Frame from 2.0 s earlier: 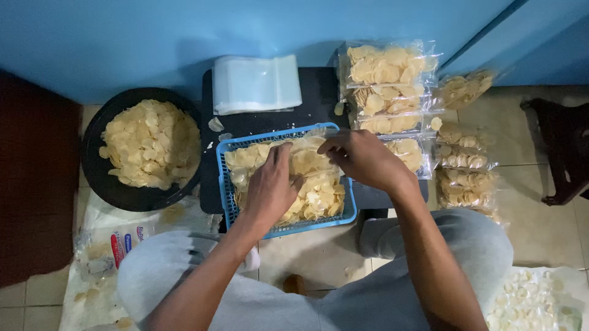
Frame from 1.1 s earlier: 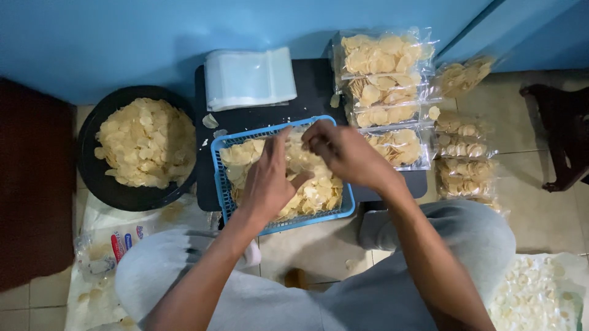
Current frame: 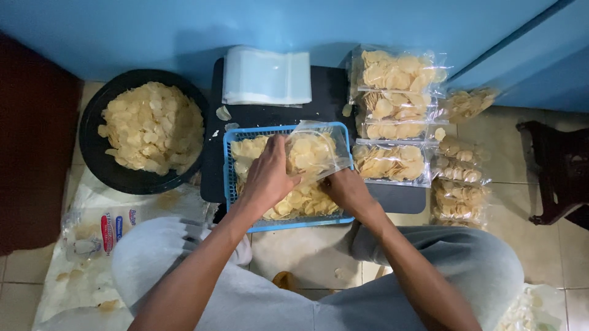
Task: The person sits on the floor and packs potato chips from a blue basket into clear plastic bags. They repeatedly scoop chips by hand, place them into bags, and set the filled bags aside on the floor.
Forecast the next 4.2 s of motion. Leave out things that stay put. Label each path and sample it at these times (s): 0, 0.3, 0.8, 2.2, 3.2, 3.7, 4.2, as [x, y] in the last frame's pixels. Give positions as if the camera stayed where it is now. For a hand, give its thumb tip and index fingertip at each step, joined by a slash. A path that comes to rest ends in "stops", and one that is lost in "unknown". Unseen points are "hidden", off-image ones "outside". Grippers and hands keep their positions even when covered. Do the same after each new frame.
left hand: [298, 179]/[288, 143] [297, 178]/[286, 146] [302, 181]/[292, 147] [305, 183]/[296, 144] [307, 177]/[287, 136] [315, 186]/[287, 128] [308, 181]/[288, 131]
right hand: [321, 180]/[327, 180] [338, 175]/[339, 171] [360, 143]/[364, 135] [327, 163]/[318, 166] [336, 157]/[325, 155] [317, 154]/[310, 149] [332, 195]/[327, 197]

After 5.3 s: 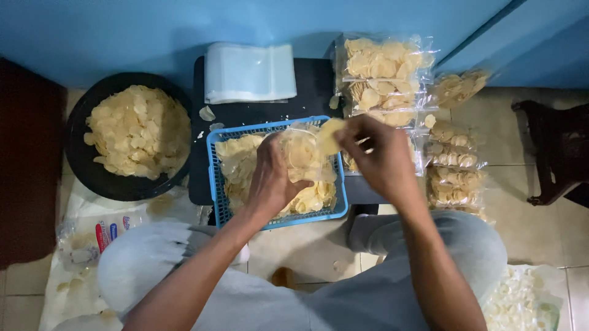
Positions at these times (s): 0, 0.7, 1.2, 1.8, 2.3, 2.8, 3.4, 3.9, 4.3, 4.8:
clear plastic bag of chips: [301, 154] [301, 156] [303, 153] [290, 150] [295, 149] [291, 145] [275, 141] [284, 143] [293, 145] [293, 152]
handful of potato chips: [329, 136] [305, 161] hidden hidden hidden hidden hidden hidden hidden hidden
handful of potato chips: hidden hidden hidden hidden hidden hidden hidden hidden [337, 114] [297, 150]
left hand: [314, 187]/[284, 134] [313, 189]/[290, 137] [314, 192]/[293, 139] [302, 173]/[274, 128] [301, 175]/[272, 131] [299, 168]/[264, 126] [290, 168]/[247, 123] [294, 169]/[256, 125] [298, 171]/[266, 126] [302, 176]/[281, 134]
right hand: [336, 139]/[340, 134] [314, 151]/[317, 152] [319, 168]/[320, 171] [295, 170]/[296, 166] [323, 136]/[311, 131] [299, 169]/[302, 127] [315, 182]/[306, 167] [318, 169]/[318, 168] [328, 125]/[336, 109] [310, 152]/[306, 153]

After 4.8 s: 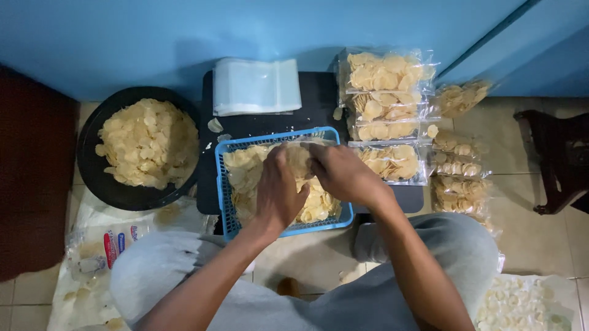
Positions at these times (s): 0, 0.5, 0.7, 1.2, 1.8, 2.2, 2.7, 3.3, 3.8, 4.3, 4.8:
clear plastic bag of chips: [298, 162] [301, 161] [302, 162] [294, 152] [279, 144] [272, 140] [268, 139] [283, 145] [298, 156] [304, 158] [303, 158]
left hand: [306, 185]/[287, 144] [309, 185]/[289, 142] [309, 185]/[292, 142] [296, 178]/[268, 135] [289, 168]/[252, 128] [288, 166]/[246, 127] [283, 162]/[240, 124] [290, 171]/[258, 127] [299, 184]/[282, 137] [303, 185]/[289, 141] [300, 185]/[286, 142]
right hand: [314, 162]/[311, 163] [315, 162]/[308, 151] [320, 162]/[311, 159] [326, 193]/[330, 194] [324, 184]/[323, 181] [325, 170]/[323, 168] [311, 187]/[315, 182] [317, 163]/[313, 157] [315, 149]/[322, 144] [322, 166]/[316, 157] [331, 158]/[318, 165]

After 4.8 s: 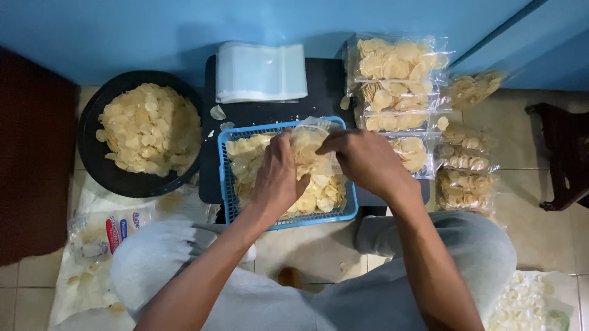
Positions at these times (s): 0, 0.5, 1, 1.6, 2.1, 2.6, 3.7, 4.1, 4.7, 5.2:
clear plastic bag of chips: [309, 149] [279, 128] [276, 132] [299, 142] [302, 145] [305, 147] [333, 151] [335, 156] [349, 139] [419, 136]
handful of potato chips: hidden hidden [323, 136] [350, 106] [305, 141] hidden hidden hidden hidden hidden
left hand: [305, 177]/[291, 132] [287, 155]/[251, 110] [286, 159]/[251, 112] [298, 171]/[279, 122] [303, 173]/[287, 125] [306, 174]/[290, 125] [310, 165]/[301, 127] [310, 171]/[302, 137] [340, 168]/[314, 135] [360, 174]/[338, 119]
right hand: [338, 150]/[325, 157] [340, 127]/[326, 121] [322, 159]/[324, 156] [357, 108]/[366, 95] [317, 152]/[320, 141] [336, 154]/[319, 152] [355, 178]/[347, 143] [338, 171]/[338, 138] [354, 151]/[419, 83] [449, 97]/[443, 92]

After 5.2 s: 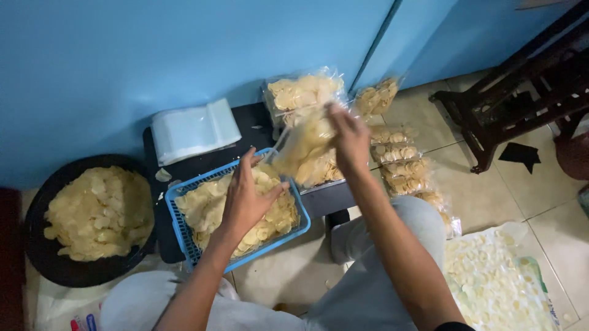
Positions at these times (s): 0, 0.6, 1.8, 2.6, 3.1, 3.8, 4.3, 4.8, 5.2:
clear plastic bag of chips: [304, 143] [326, 141] [321, 136] stops
empty clear plastic bag: hidden hidden hidden hidden hidden [196, 131] [196, 115] [194, 156] [218, 146]
left hand: [286, 187]/[255, 148] [268, 184]/[241, 153] [178, 186]/[156, 176] [122, 178]/[103, 169] [125, 173]/[109, 166] [160, 169]/[142, 160] [183, 158]/[146, 138] [217, 173]/[177, 142] [230, 168]/[195, 135]
right hand: [333, 109]/[332, 106] [356, 128]/[357, 134] [380, 128]/[389, 126] [207, 141]/[192, 119] [222, 146]/[213, 136] [219, 141]/[219, 141] [197, 107]/[202, 103] [190, 170]/[182, 158] [236, 141]/[233, 137]

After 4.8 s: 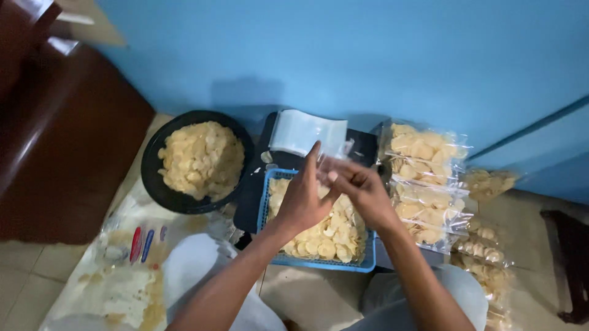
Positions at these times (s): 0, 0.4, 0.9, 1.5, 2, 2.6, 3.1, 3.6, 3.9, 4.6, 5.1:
empty clear plastic bag: [331, 164] [353, 164] [365, 160] [360, 163] [360, 170] [346, 232] [333, 243] [331, 245] [330, 237] [338, 163] [343, 154]
left hand: [340, 186]/[321, 145] [361, 190]/[345, 148] [382, 207]/[350, 149] [378, 209]/[344, 150] [349, 179]/[359, 168] [353, 195]/[349, 196] [351, 202]/[346, 205] [349, 202]/[345, 205] [351, 203]/[345, 202] [360, 183]/[349, 191] [345, 177]/[341, 185]
right hand: [327, 173]/[322, 160] [364, 167]/[361, 162] [353, 175]/[353, 160] [349, 177]/[347, 162] [358, 174]/[361, 157] [362, 189]/[347, 194] [355, 201]/[344, 206] [351, 203]/[341, 208] [350, 201]/[342, 205] [352, 187]/[351, 187] [350, 178]/[347, 179]

